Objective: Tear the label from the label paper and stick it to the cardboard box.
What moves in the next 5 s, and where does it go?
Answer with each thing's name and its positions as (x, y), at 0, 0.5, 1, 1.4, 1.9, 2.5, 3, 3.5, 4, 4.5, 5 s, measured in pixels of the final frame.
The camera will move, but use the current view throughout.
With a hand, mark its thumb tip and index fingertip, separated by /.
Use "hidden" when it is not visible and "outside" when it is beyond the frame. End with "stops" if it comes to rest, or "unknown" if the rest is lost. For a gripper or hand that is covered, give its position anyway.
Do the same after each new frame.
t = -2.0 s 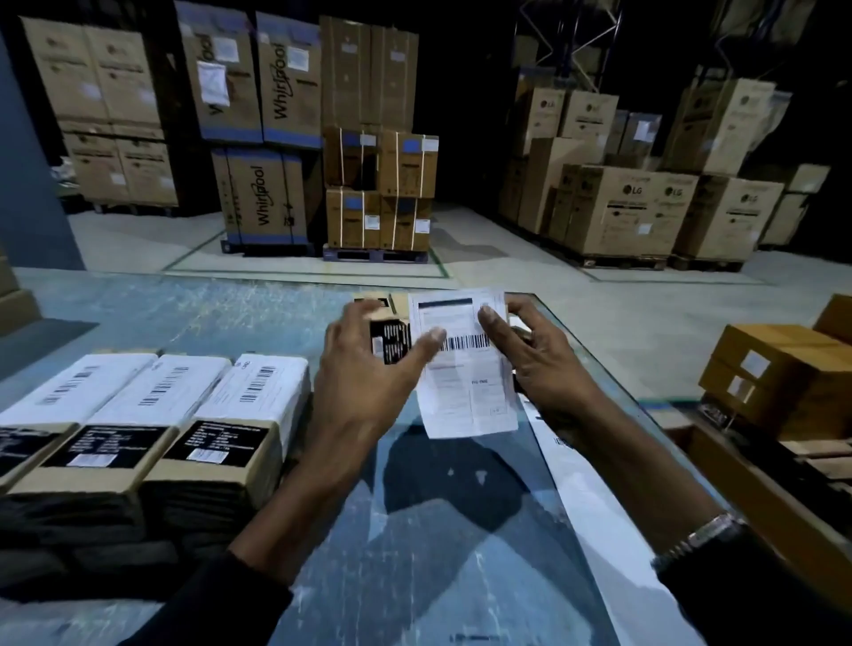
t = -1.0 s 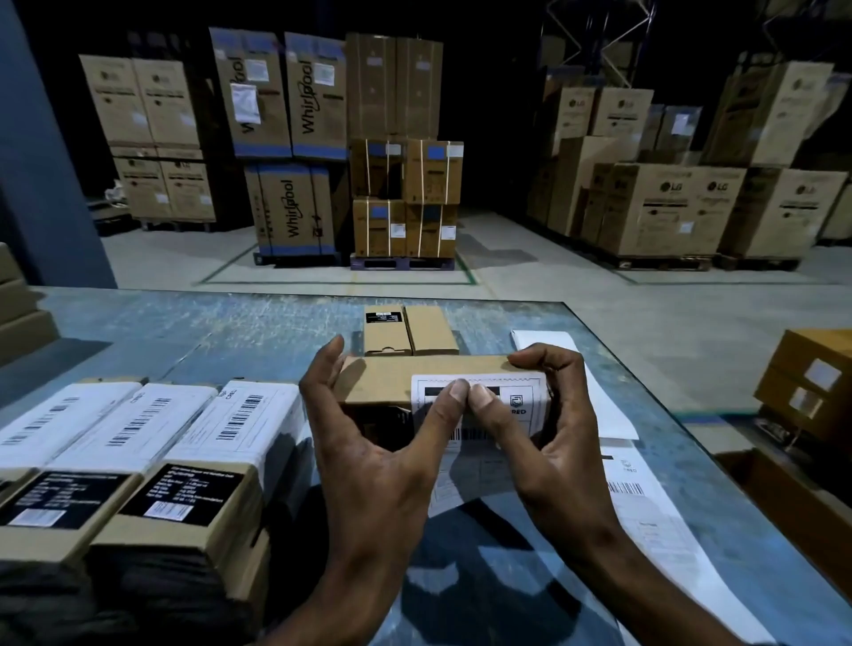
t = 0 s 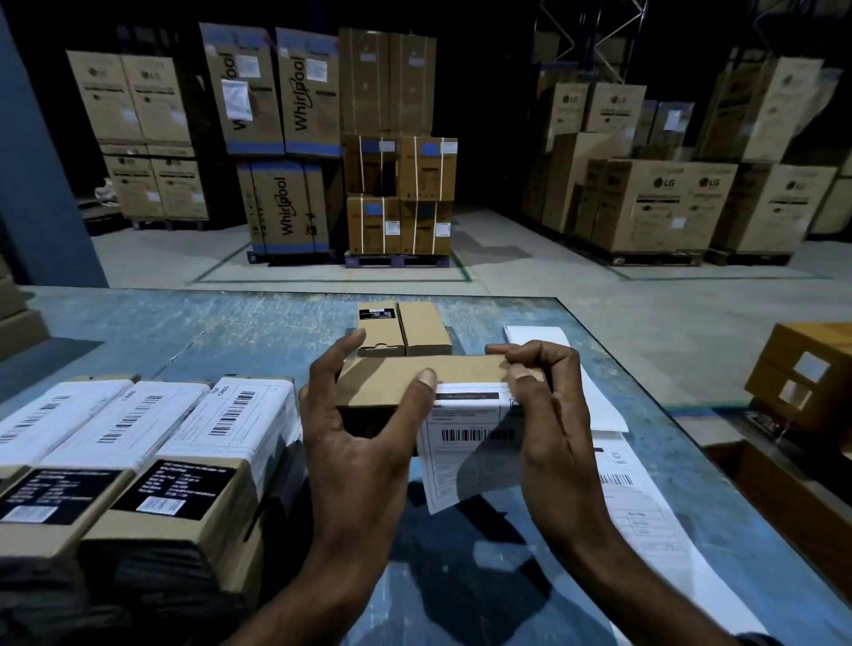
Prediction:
small cardboard box with black sticker: (433, 394) (440, 396) (432, 398) (431, 396) (454, 394) (445, 416) (442, 410) (450, 411) (481, 383) (481, 404) (492, 452)
white barcode shipping label: (475, 440) (475, 447) (470, 450) (466, 442) (488, 447) (478, 458) (479, 455) (479, 448) (511, 398) (522, 399) (501, 371)
left hand: (428, 379)/(368, 327) (461, 390)/(363, 324) (437, 374)/(385, 350) (391, 366)/(378, 350) (462, 390)/(404, 346) (440, 380)/(399, 375) (422, 360)/(404, 369) (378, 347)/(393, 362) (409, 374)/(388, 308) (450, 447)/(458, 372) (478, 494)/(477, 422)
right hand: (516, 375)/(505, 366) (479, 383)/(505, 370) (513, 350)/(493, 374) (526, 356)/(497, 362) (494, 363)/(502, 366) (469, 374)/(485, 372) (524, 356)/(493, 371) (516, 342)/(482, 362) (543, 351)/(527, 364) (544, 352)/(508, 376) (555, 481)/(525, 412)

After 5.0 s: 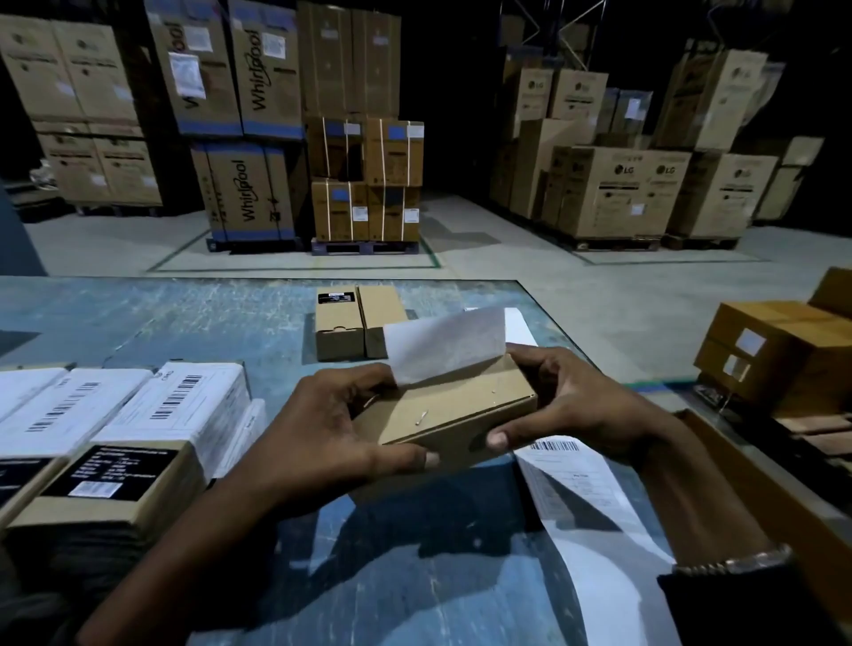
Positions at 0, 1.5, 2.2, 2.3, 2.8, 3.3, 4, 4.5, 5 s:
small cardboard box with black sticker: (439, 424) (414, 459) stops
white barcode shipping label: (447, 346) (454, 431) (452, 428) (452, 428) (458, 435) (453, 439) (447, 431) stops
left hand: (425, 463)/(425, 396) (405, 483)/(440, 417) (411, 477)/(429, 435) (415, 473)/(426, 431) (439, 408)/(433, 402) (436, 429)/(439, 411) (418, 443)/(439, 415) (402, 448)/(437, 418) (435, 467)/(436, 421)
right hand: (498, 449)/(470, 385) (478, 485)/(438, 434) (445, 418)/(434, 416) (443, 422)/(432, 417) (444, 410)/(426, 414) (444, 409)/(431, 419) (436, 456)/(429, 424) (470, 466)/(436, 415) (479, 464)/(440, 417)

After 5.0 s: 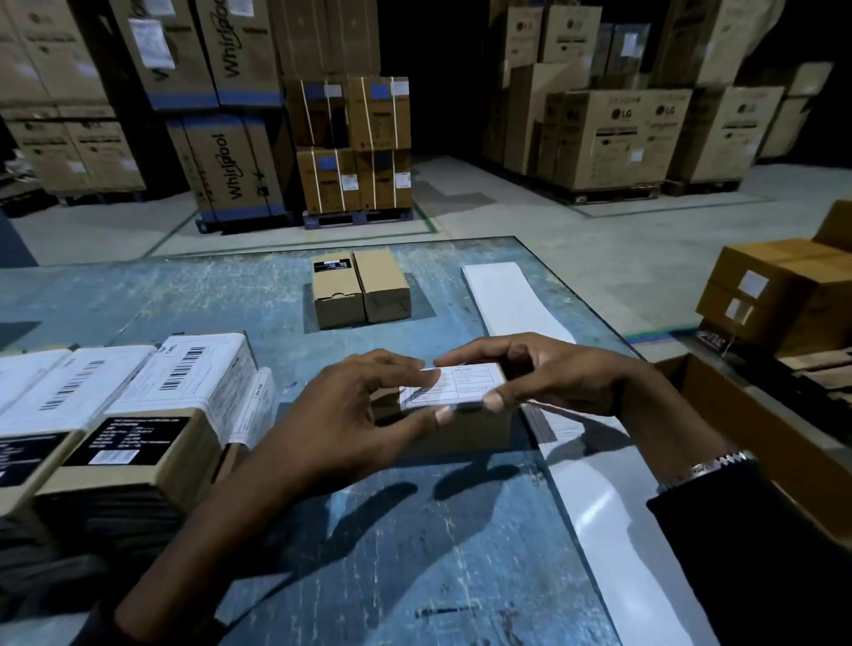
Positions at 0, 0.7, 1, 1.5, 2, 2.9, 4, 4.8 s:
small cardboard box with black sticker: (426, 410) (426, 411) (423, 406) (410, 377) (417, 377) (403, 395) (399, 397) (345, 318)
white barcode shipping label: (453, 385) (455, 383) (452, 374) (442, 355) (449, 367) (433, 371) (431, 374) (387, 282)
left hand: (442, 417)/(440, 375) (430, 419)/(427, 365) (416, 394)/(411, 349) (417, 391)/(400, 330) (422, 404)/(406, 337) (436, 386)/(409, 356) (446, 400)/(400, 380) (383, 329)/(310, 241)
right hand: (485, 413)/(444, 372) (492, 427)/(449, 369) (490, 416)/(462, 382) (463, 389)/(436, 322) (466, 304)/(446, 336) (459, 401)/(424, 311) (443, 401)/(420, 336) (407, 395)/(404, 382)

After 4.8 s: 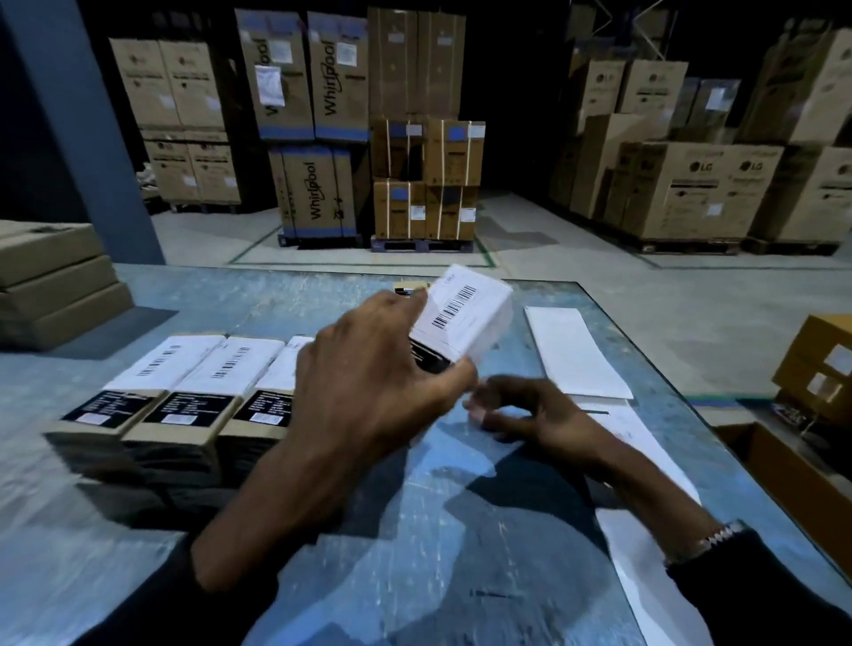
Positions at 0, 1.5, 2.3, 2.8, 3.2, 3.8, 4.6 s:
small cardboard box with black sticker: (433, 340) (121, 349) stops
white barcode shipping label: (461, 313) (160, 324) stops
small cardboard box with black sticker: (409, 289) (409, 289) (414, 307) (423, 354) (494, 421) (489, 435) (463, 457)
left hand: (476, 352)/(425, 278) (296, 308)/(249, 273) (434, 336)/(417, 313) (447, 375)/(432, 351) (537, 442)/(505, 438) (470, 392)/(469, 390) (493, 472)/(455, 429)
right hand: (476, 410)/(471, 400) (460, 435)/(455, 434) (485, 423)/(473, 418) (504, 390)/(499, 395) (503, 373)/(499, 381) (536, 454)/(501, 385) (542, 445)/(517, 423)

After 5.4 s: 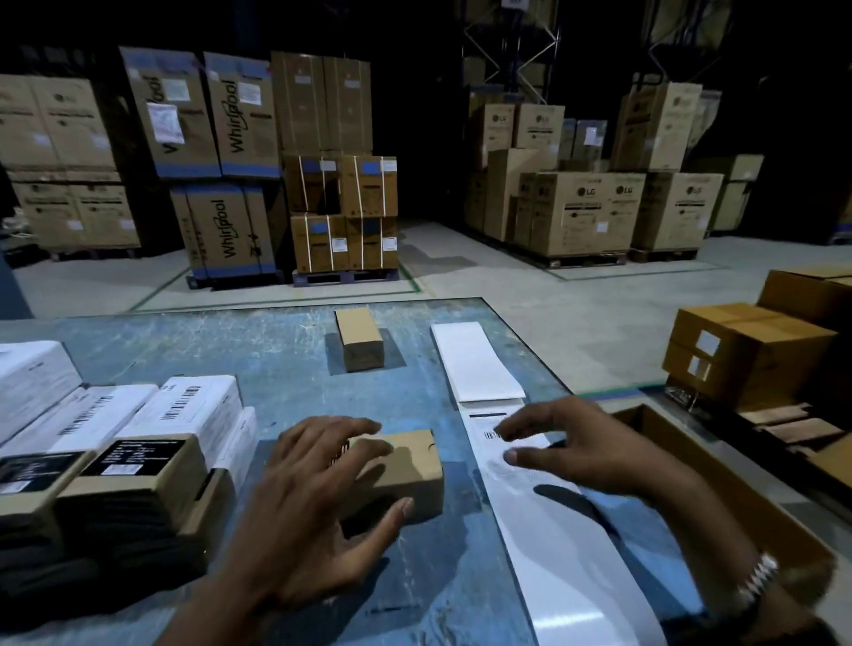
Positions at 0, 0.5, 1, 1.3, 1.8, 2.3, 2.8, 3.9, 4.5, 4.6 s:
small cardboard box with black sticker: (366, 477) (349, 476) stops
white barcode shipping label: (506, 442) (506, 442) (506, 442) (506, 442) (506, 442) (510, 489) (514, 495) (528, 500) (558, 494) (560, 490)
left hand: (404, 503)/(388, 461) (525, 584)/(506, 557) (520, 587)/(484, 566) (513, 579)/(475, 560) (533, 577)/(515, 542) (510, 567)/(504, 533) (510, 554)/(498, 496) (546, 543)/(511, 440) (558, 564)/(471, 397) (560, 562)/(471, 397)
right hand: (507, 451)/(498, 433) (524, 534)/(517, 520) (501, 531)/(495, 517) (514, 575)/(503, 534) (516, 536)/(508, 533) (530, 553)/(513, 510) (524, 547)/(516, 533) (549, 498)/(542, 508) (586, 465)/(579, 478) (597, 456)/(588, 467)

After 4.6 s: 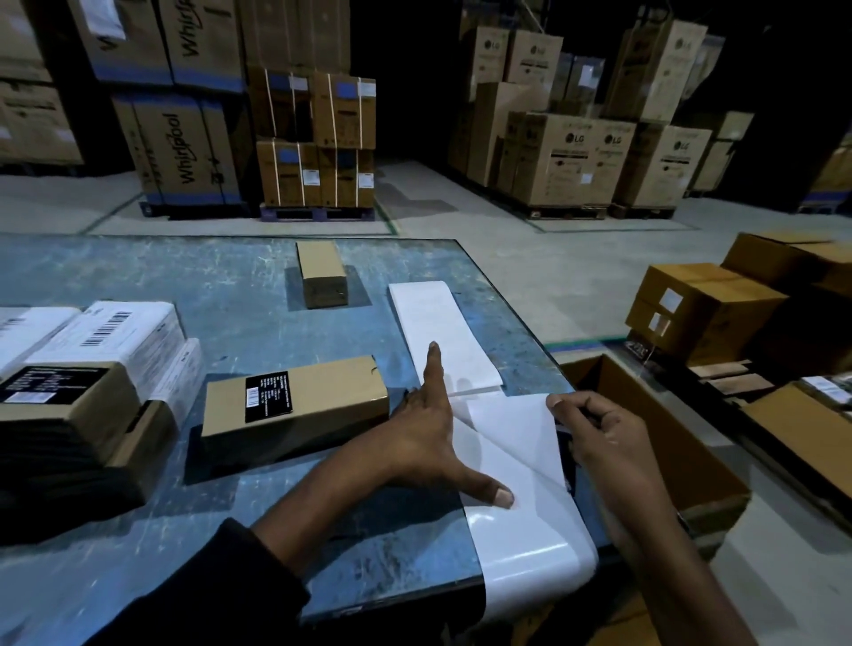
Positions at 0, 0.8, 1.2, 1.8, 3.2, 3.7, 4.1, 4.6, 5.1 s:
white barcode shipping label: (514, 430) (508, 436) (522, 418) (608, 369) (338, 346) (344, 361) (356, 392) stops
left hand: (507, 497)/(433, 337) (513, 503)/(443, 346) (512, 504)/(442, 346) (516, 508)/(442, 348) (301, 269)/(277, 238) (307, 288)/(297, 269) (320, 329)/(324, 323) (324, 328)/(325, 327) (329, 334)/(328, 334)
right hand: (554, 399)/(544, 409) (559, 398)/(532, 375) (552, 419)/(553, 380) (645, 384)/(662, 367) (338, 429)/(392, 397) (376, 410)/(393, 445) (403, 422)/(402, 443) (407, 422)/(396, 438) (404, 425)/(389, 439)

